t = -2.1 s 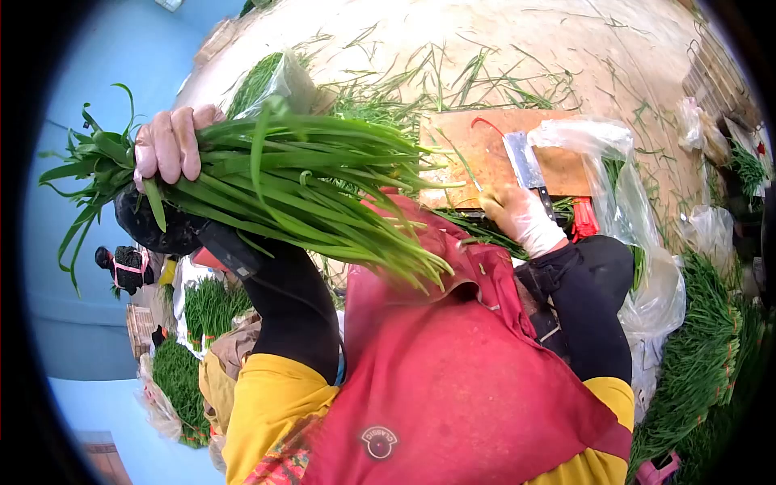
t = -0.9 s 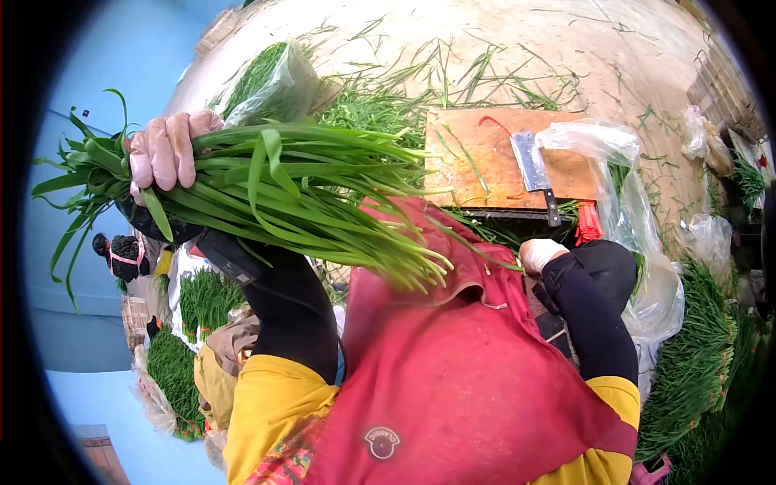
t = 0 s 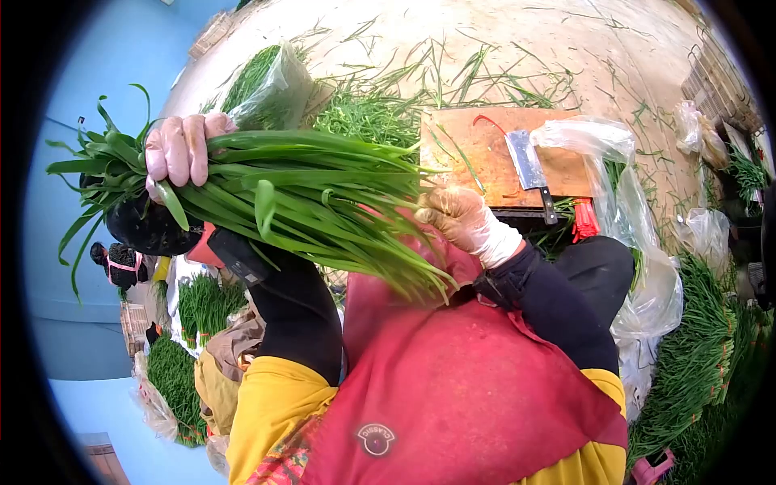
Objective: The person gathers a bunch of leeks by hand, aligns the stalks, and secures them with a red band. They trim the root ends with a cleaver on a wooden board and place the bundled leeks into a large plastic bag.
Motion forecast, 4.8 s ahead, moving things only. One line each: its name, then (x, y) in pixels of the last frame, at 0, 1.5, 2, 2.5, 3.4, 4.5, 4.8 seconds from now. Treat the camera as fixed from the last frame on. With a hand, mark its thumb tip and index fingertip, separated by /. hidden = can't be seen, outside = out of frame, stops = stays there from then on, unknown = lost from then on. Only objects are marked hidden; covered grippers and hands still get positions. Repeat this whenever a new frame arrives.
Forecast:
bunch of green leeks: (261, 190) (261, 181) (266, 166) (268, 161) (265, 145) (397, 274) (397, 270)
left hand: (153, 201)/(158, 190) (129, 174)/(141, 168) (125, 163)/(139, 152) (134, 165)/(144, 138) (128, 107)/(141, 112) (354, 336)/(363, 306) (315, 347)/(334, 327)
right hand: (418, 215)/(419, 211) (478, 206)/(487, 209) (453, 188)/(446, 176) (449, 181)/(442, 172) (494, 240)/(494, 234) (487, 205)/(457, 201) (468, 192)/(455, 186)

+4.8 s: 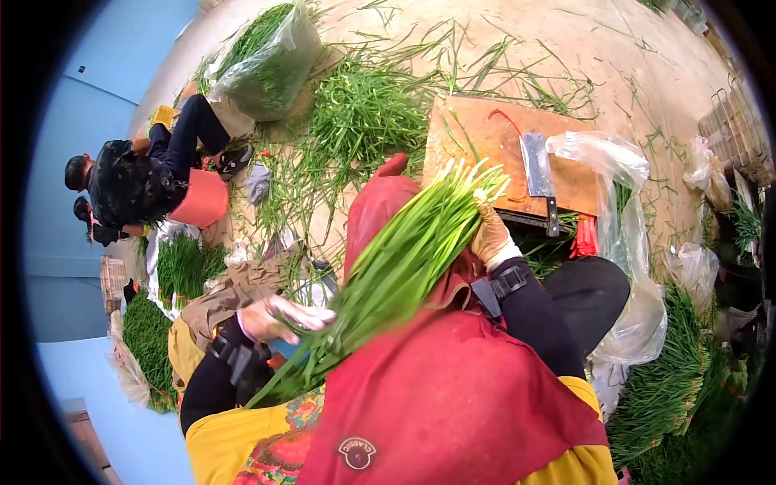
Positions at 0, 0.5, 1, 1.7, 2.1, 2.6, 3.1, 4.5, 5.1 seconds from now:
bunch of green leeks: (390, 267) (395, 249) (405, 252) (418, 264) (431, 267) (435, 266) (438, 267) (448, 258) (447, 248)
left hand: (297, 345)/(319, 324) (341, 185)/(359, 173) (430, 197)/(427, 190) (446, 192)/(444, 188) (452, 233)/(478, 235) (458, 225)/(476, 234) (465, 214)/(480, 228) (444, 216)/(468, 220) (437, 200)/(466, 210)
right hand: (479, 195)/(465, 185) (466, 176)/(451, 157) (481, 193)/(462, 180) (483, 205)/(468, 182) (495, 221)/(488, 184) (530, 205)/(526, 167) (508, 222)/(501, 203) (593, 207)/(589, 197) (513, 292)/(510, 254)

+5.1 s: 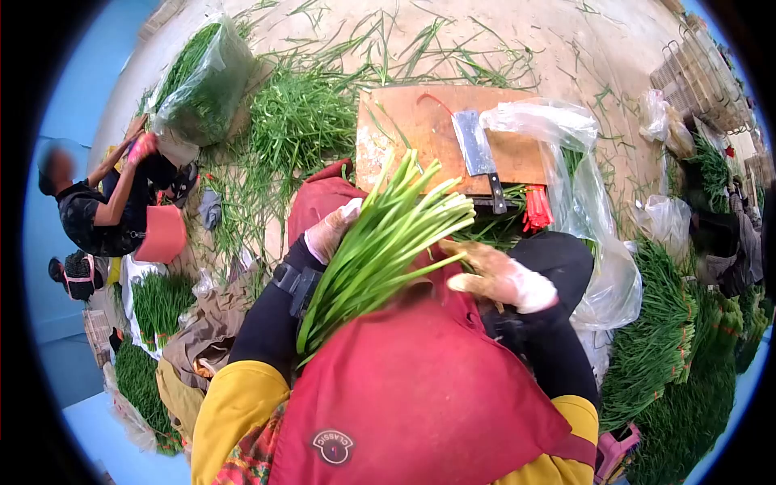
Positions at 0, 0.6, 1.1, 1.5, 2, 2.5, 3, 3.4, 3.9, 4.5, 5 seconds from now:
bunch of green leeks: (376, 249) (370, 255) (373, 253) (375, 261) (369, 273) (350, 281) (348, 287) (347, 280) (345, 287) (494, 247) (602, 240)
left hand: (355, 202)/(392, 205) (373, 235)/(393, 222) (372, 237)/(393, 220) (394, 254)/(413, 232) (391, 241)/(402, 232) (461, 230)/(483, 171) (473, 210)/(472, 167) (476, 204)/(449, 177) (499, 217)/(523, 139) (409, 262)/(457, 229) (341, 245)/(355, 238)
right hand: (453, 283)/(447, 242) (432, 255)/(425, 257) (472, 235)/(467, 203) (430, 233)/(403, 202) (395, 210)/(388, 181) (388, 202)/(378, 184) (397, 202)/(386, 180) (394, 199)/(390, 171) (385, 197)/(382, 177) (633, 197)/(641, 168) (753, 276)/(760, 241)

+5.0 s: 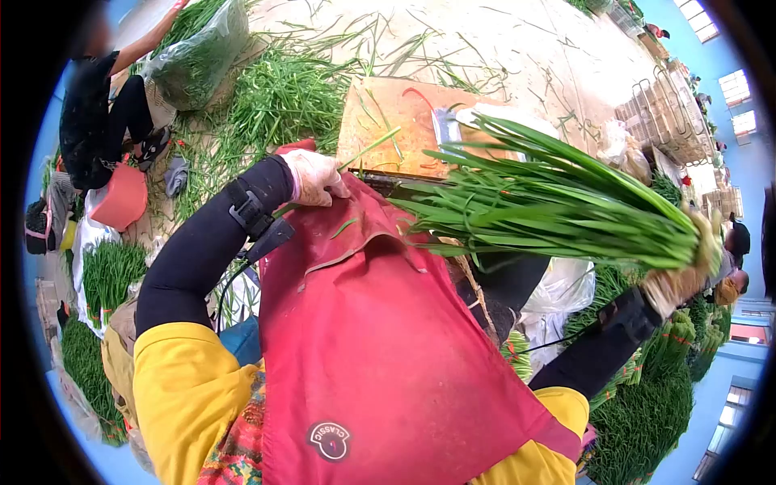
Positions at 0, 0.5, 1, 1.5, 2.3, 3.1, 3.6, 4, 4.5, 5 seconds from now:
bunch of green leeks: (564, 206) (581, 199) (554, 169) (498, 90) (457, 83) (409, 86) (381, 114) (372, 92) (392, 86) (404, 116)
cleaver with black handle: (447, 130) (447, 130) (447, 130) (447, 130) (447, 130) (447, 130) (447, 130) (447, 130) (447, 130) (466, 134)
left hand: (329, 194)/(341, 191) (318, 163)/(336, 165) (353, 103)/(367, 51) (516, 157)/(487, 40) (481, 123)/(471, 81) (425, 87)/(447, 69) (463, 127)/(463, 122) (378, 90)/(393, 80) (397, 90)/(406, 78) (413, 120)/(416, 111)
right hand: (699, 225)/(704, 204) (706, 202)/(714, 177) (656, 107)/(653, 84) (542, 25)/(530, 10) outside (568, 60)/(564, 46) (363, 30)/(359, 32) (402, 159)/(392, 139) (485, 149)/(483, 137) (467, 153)/(477, 149)

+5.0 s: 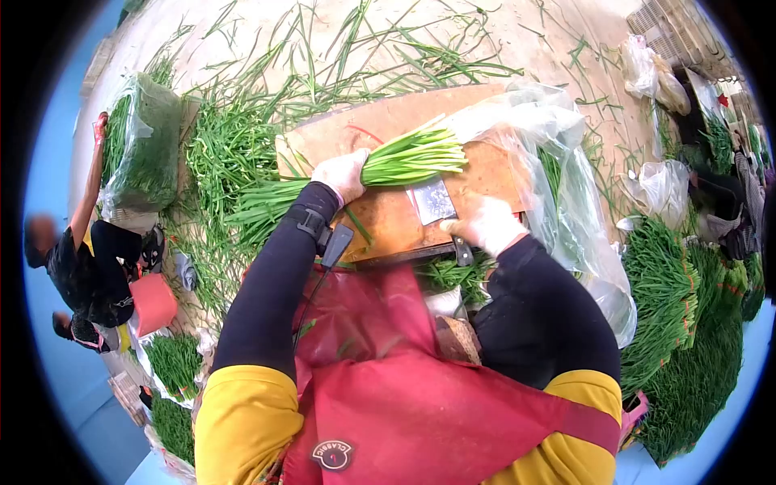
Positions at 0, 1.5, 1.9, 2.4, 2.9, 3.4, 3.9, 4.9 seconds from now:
bunch of green leeks: (352, 176) (369, 178) (367, 179) (352, 186) (357, 182) (356, 191) (357, 183) (361, 180)
cleaver with black handle: (435, 206) (479, 163) stops
left hand: (365, 176)/(366, 160) (403, 201)/(392, 126) (407, 199)/(390, 132) (407, 198)/(387, 131) (406, 198)/(387, 132) (417, 213)/(428, 161) (424, 193)/(407, 131) (426, 192)/(405, 132)
right hand: (447, 223)/(464, 197) (567, 194)/(559, 172) (502, 165)/(494, 155) (434, 138)/(439, 132) (503, 165)/(500, 168) (528, 215)/(520, 203) (456, 137)/(448, 127) (449, 55)/(453, 59)

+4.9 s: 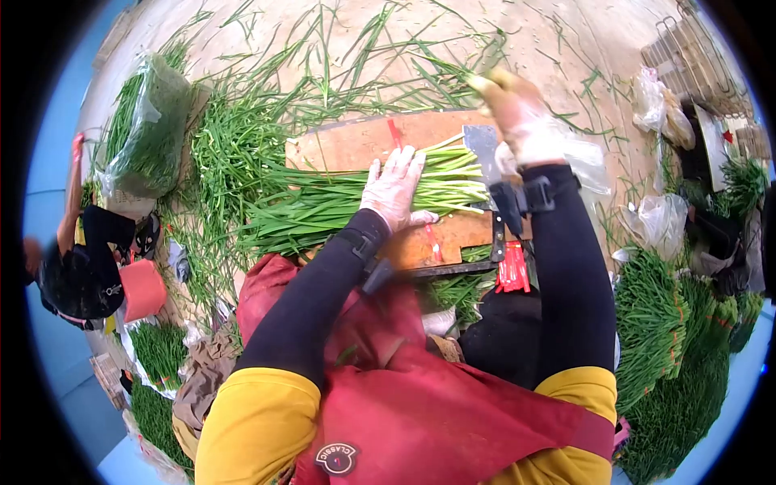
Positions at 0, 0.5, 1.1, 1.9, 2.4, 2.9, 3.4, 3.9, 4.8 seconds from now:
bunch of green leeks: (370, 194) (383, 195) (425, 190) stops
large clear plastic bag of leeks: (580, 176) (580, 176) (595, 276) (623, 258) (622, 257) (609, 255) (620, 256) (612, 253) (614, 253)
left hand: (434, 213)/(420, 151) (433, 213)/(426, 151) (540, 243)/(573, 214) (622, 181)/(620, 172) (628, 179)/(631, 169) (638, 162)/(640, 149) (674, 206)/(669, 181) (641, 163)/(638, 148) (636, 166)/(632, 149)
right hand: (475, 81)/(478, 85) (607, 244)/(602, 229) (638, 263)/(644, 252) (558, 281)/(571, 262) (570, 274)/(585, 268) (585, 263)/(590, 255) (582, 258)/(582, 255) (572, 278)/(573, 277) (562, 280)/(574, 270)

